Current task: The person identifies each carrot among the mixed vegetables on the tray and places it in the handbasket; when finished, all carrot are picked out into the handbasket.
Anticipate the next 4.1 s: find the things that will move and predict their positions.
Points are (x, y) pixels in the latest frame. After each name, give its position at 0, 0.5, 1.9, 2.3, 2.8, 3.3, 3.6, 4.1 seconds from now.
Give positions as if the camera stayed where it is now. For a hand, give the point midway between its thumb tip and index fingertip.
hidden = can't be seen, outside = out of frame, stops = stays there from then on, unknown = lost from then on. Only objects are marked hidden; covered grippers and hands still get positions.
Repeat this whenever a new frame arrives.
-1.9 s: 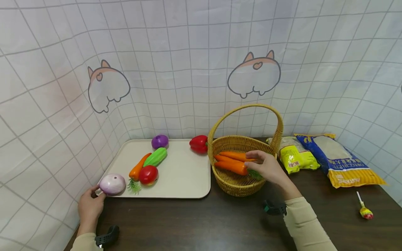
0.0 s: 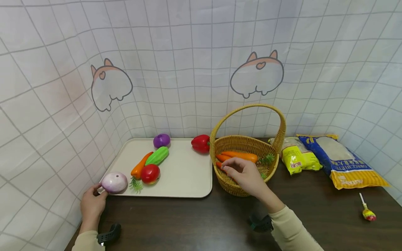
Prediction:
orange carrot with green leaves: (141, 165) (141, 165) (141, 165) (141, 165) (141, 165) (141, 171) stops
right hand: (222, 166) (203, 183) (138, 187) (135, 188) (133, 192) (143, 191) (149, 188) (147, 186)

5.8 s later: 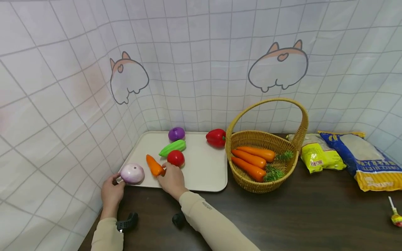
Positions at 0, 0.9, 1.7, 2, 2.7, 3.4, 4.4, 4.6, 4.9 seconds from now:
orange carrot with green leaves: (155, 166) (162, 173) (171, 175) (174, 175) (185, 169) (205, 168) (254, 151) (260, 150) (261, 153)
right hand: (161, 170) (176, 171) (184, 173) (183, 174) (195, 169) (217, 169) (268, 155) (274, 153) (272, 155)

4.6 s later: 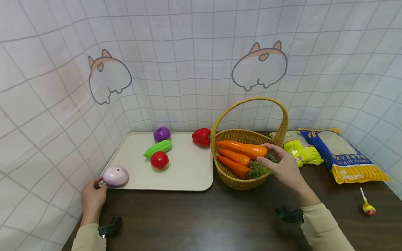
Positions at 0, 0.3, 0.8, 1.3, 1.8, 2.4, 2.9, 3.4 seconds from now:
orange carrot with green leaves: (244, 149) (245, 151) (237, 160) (233, 163) (230, 163) (230, 167) stops
left hand: (107, 179) (107, 179) (107, 179) (107, 180) (107, 179) (107, 180) (104, 179) (105, 167)
right hand: (257, 151) (256, 153) (246, 160) (240, 165) (236, 167) (245, 152) (254, 145) (282, 139)

